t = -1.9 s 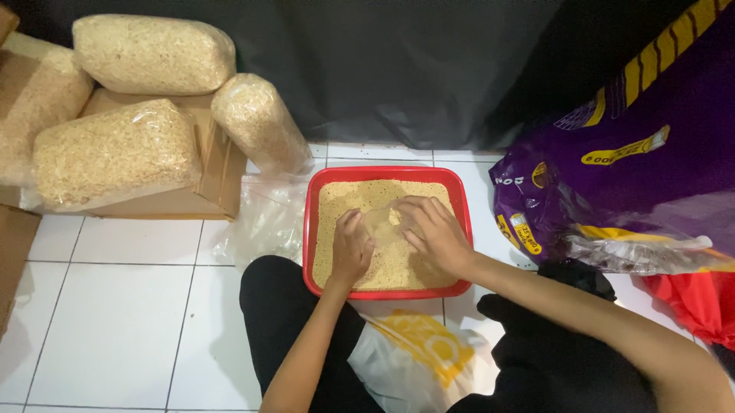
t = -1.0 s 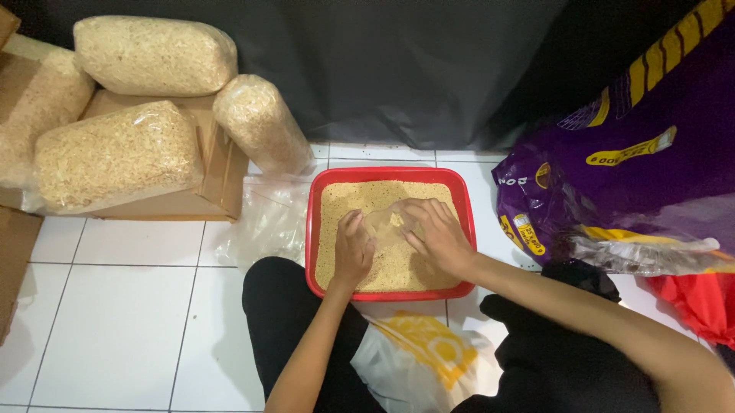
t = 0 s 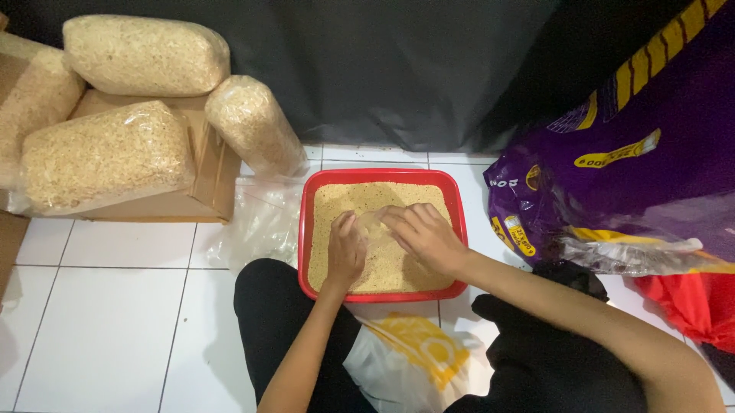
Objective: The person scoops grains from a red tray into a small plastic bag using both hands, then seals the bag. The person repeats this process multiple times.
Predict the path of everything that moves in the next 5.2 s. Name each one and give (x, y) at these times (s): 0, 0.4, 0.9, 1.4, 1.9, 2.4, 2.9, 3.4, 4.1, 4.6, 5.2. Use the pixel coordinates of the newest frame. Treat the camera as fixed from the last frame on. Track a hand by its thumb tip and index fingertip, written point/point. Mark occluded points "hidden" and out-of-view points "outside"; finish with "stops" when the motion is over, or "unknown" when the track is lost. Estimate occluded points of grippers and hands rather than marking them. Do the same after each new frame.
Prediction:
small clear zip bag: (370, 232) (370, 230) (370, 230) (370, 231) (370, 226) (372, 224) (371, 224) (366, 219) (356, 210) (362, 198) (364, 207)
small clear plastic scoop cup: (388, 223) (389, 222) (389, 220) (388, 221) (391, 219) (393, 215) (394, 213) (394, 224) (373, 222) (379, 210) (381, 225)
left hand: (362, 235)/(355, 215) (363, 237)/(355, 216) (361, 236)/(354, 216) (362, 235)/(354, 214) (360, 231)/(355, 207) (363, 233)/(357, 204) (359, 231)/(356, 203) (357, 228)/(354, 200) (364, 238)/(338, 196) (349, 216)/(351, 197) (355, 217)/(389, 226)
right hand: (393, 229)/(380, 216) (395, 229)/(382, 214) (396, 227)/(379, 211) (396, 227)/(380, 212) (401, 228)/(383, 214) (400, 221)/(383, 207) (402, 221)/(386, 208) (396, 244)/(393, 213) (366, 244)/(376, 213) (378, 231)/(384, 194) (379, 246)/(384, 210)

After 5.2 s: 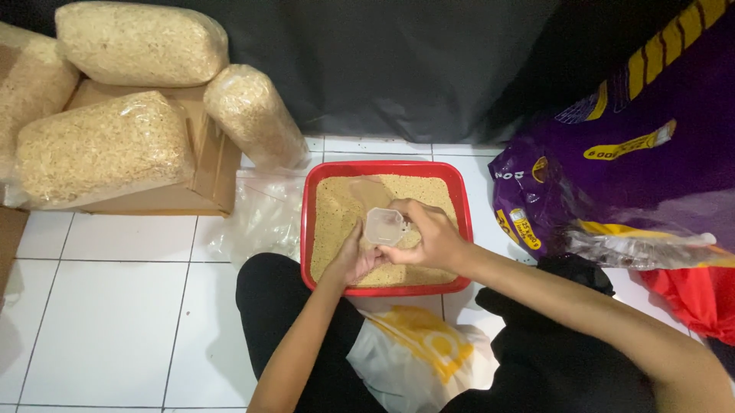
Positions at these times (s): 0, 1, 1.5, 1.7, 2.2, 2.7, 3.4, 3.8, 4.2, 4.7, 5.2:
small clear zip bag: (366, 204) (348, 218) (350, 222) (350, 221) (354, 215) (359, 217) (360, 216) (364, 217) stops
small clear plastic scoop cup: (385, 226) (419, 266) hidden hidden hidden (401, 229) (407, 219) (412, 208) (420, 199) (413, 191) (401, 194)
left hand: (358, 214)/(392, 223) (333, 213)/(346, 221) (334, 215)/(351, 222) (337, 213)/(351, 220) (334, 206)/(344, 218) (336, 208)/(352, 217) (334, 210)/(352, 217) (338, 207)/(352, 212) (338, 205)/(351, 214) (340, 205)/(354, 209) (339, 203)/(351, 202)
right hand: (383, 248)/(388, 210) (409, 270)/(424, 263) (447, 224)/(450, 206) (439, 215)/(440, 203) (426, 247)/(414, 226) (409, 245)/(401, 216) (405, 237)/(405, 206) (410, 226)/(406, 195) (418, 218)/(404, 193) (414, 209)/(428, 161) (404, 213)/(409, 166)

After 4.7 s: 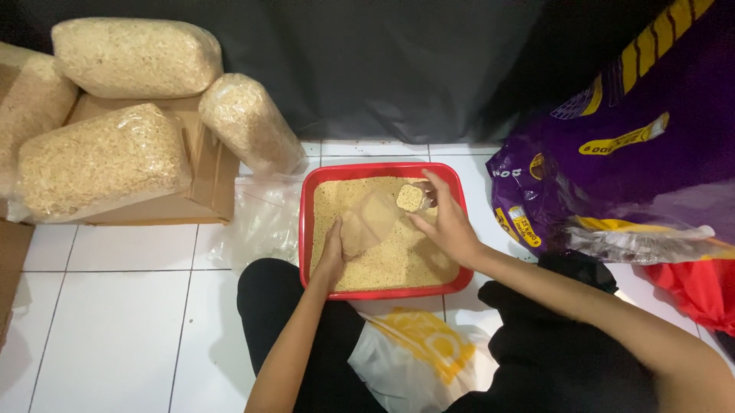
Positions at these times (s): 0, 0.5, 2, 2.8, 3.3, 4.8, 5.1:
right hand: (412, 216)/(425, 168) (403, 221)/(406, 173) (411, 215)/(409, 181) (413, 215)/(402, 186) (410, 214)/(399, 187) (414, 214)/(398, 191) (413, 215)/(397, 193)

